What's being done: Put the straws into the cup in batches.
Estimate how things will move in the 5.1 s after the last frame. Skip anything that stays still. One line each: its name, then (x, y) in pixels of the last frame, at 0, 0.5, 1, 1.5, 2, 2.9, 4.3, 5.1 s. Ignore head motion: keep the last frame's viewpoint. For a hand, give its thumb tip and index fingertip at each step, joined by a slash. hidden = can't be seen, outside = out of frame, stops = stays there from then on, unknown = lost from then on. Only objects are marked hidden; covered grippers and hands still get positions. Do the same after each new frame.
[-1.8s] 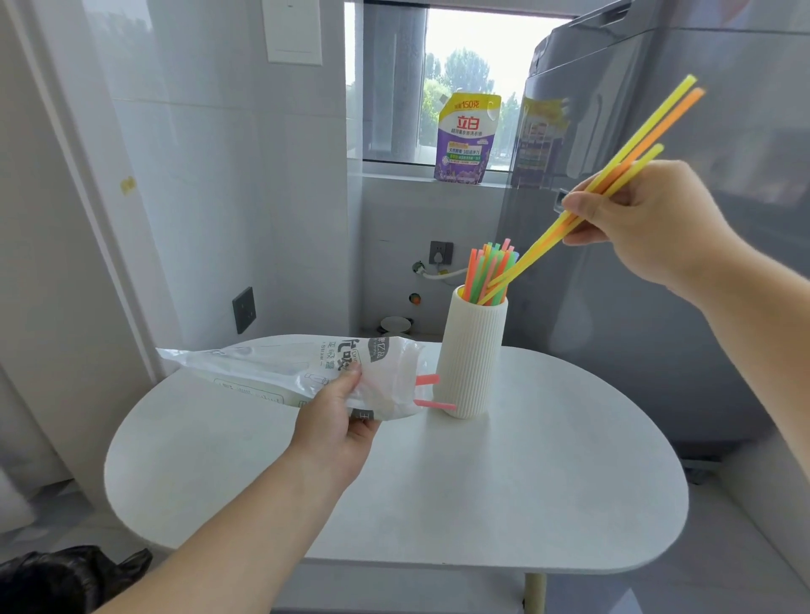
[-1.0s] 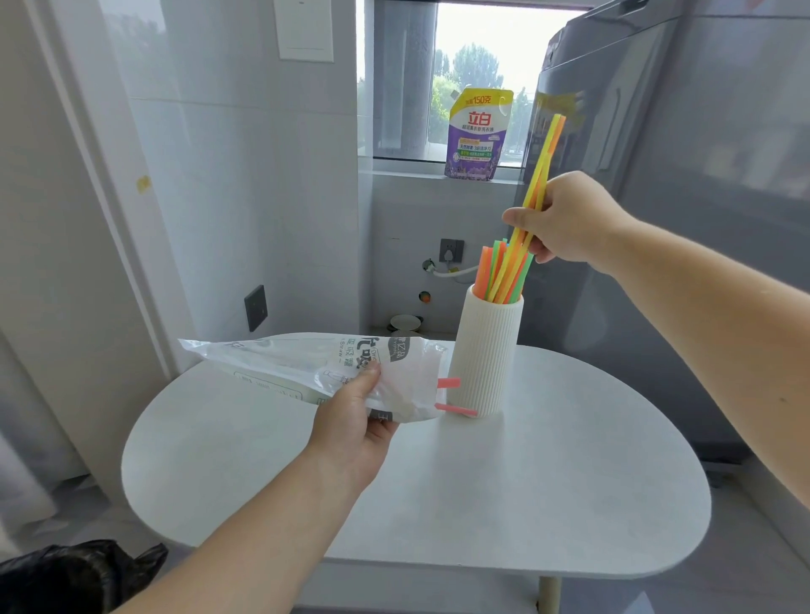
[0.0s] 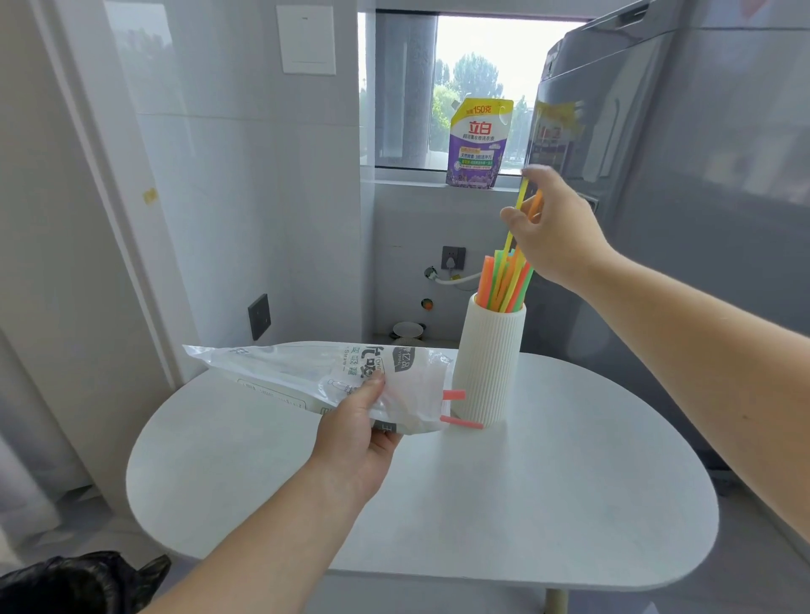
translucent plastic packaging bag: (333, 381) (334, 380) (328, 354) (338, 311) (336, 318) (375, 295) (327, 351) (329, 369)
bunch of yellow and orange straws: (516, 251) (498, 289) (501, 282) stops
bunch of pink and green straws: (451, 403) (451, 404) (360, 371) (350, 347) (354, 364) (398, 346) (423, 400) (448, 366)
left hand: (391, 373)/(385, 361) (392, 373)/(385, 360) (402, 362)/(398, 349) (438, 387)/(433, 348) (445, 402)/(445, 370) (439, 377)/(417, 329) (390, 360)/(384, 345) (401, 364)/(400, 352)
right hand: (509, 204)/(525, 164) (484, 261)/(492, 243) (525, 369)/(480, 389) (507, 406)/(449, 415) (507, 393)/(456, 403) (457, 423)/(410, 451) (467, 423)/(453, 437) (496, 349)/(489, 345)

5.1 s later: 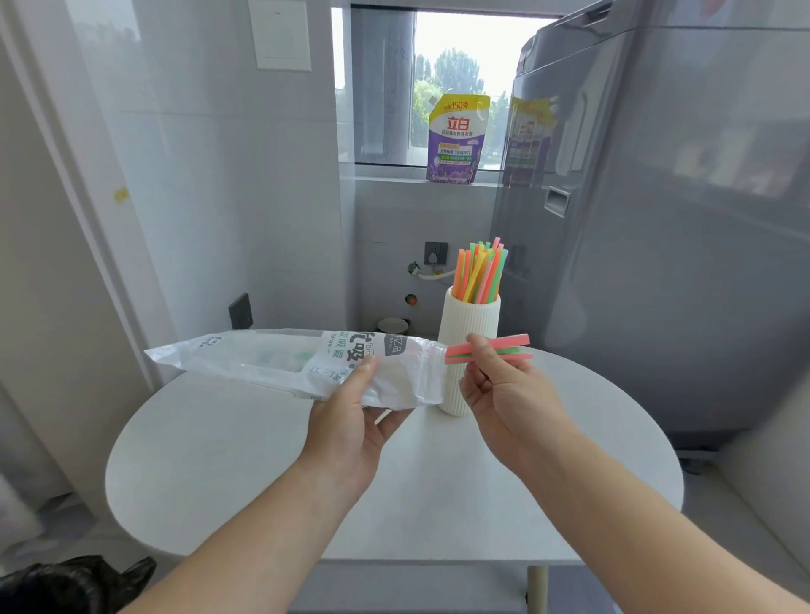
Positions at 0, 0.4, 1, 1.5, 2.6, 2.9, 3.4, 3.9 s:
translucent plastic packaging bag: (308, 363) (299, 369) (281, 382) (287, 374) (292, 372) stops
bunch of pink and green straws: (424, 357) (459, 338) (590, 243) (573, 193) (548, 190) (542, 193) (537, 198) (527, 203)
left hand: (378, 356)/(378, 345) (363, 356)/(370, 349) (346, 357)/(352, 352) (353, 359)/(356, 351) (357, 360)/(360, 350) stops
right hand: (470, 338)/(464, 335) (513, 313)/(506, 327) (637, 196)/(638, 212) (609, 134)/(611, 148) (564, 146)/(561, 148) (557, 151)/(554, 153) (553, 162)/(547, 159) (537, 165)/(533, 166)

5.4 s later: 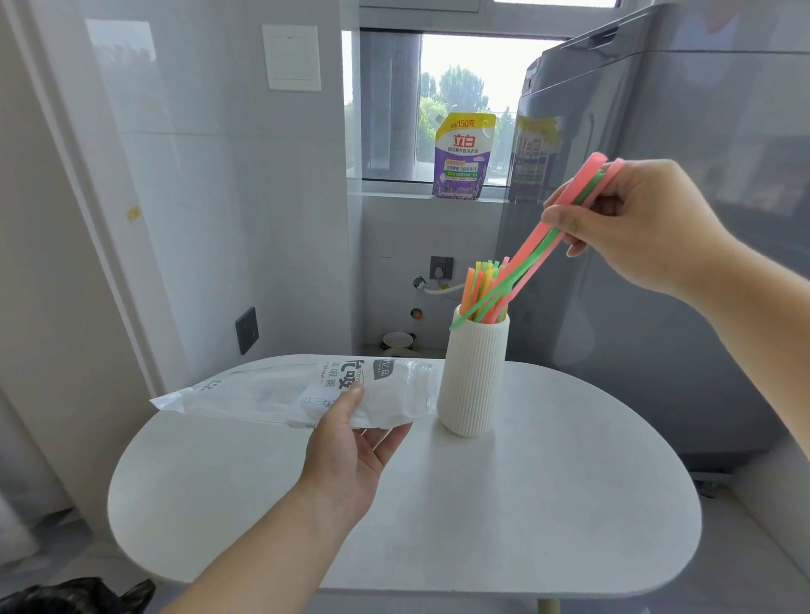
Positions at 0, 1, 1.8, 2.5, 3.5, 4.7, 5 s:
bunch of pink and green straws: (537, 243) (531, 256) (496, 281) (487, 291) stops
single green straw: (526, 253) (520, 268) (473, 337) (479, 356) (589, 201) hidden hidden
right hand: (553, 207)/(549, 212) (544, 218)/(540, 224) (479, 276)/(500, 278) (490, 295)/(492, 276) (615, 149)/(631, 119) (467, 274)/(473, 253) (473, 267)/(476, 232)

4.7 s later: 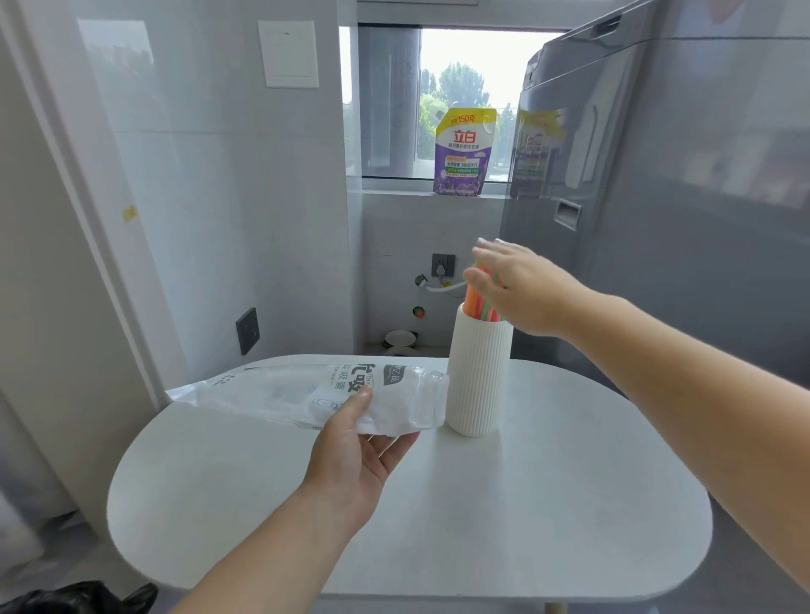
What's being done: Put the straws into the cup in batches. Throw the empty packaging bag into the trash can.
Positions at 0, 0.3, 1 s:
translucent plastic packaging bag: (316, 395) (317, 393) (170, 523)
left hand: (379, 389)/(383, 377) (378, 389)/(383, 379) (199, 534)/(236, 502)
right hand: (469, 271)/(475, 250) (475, 264)/(478, 228) (256, 549)/(251, 559)

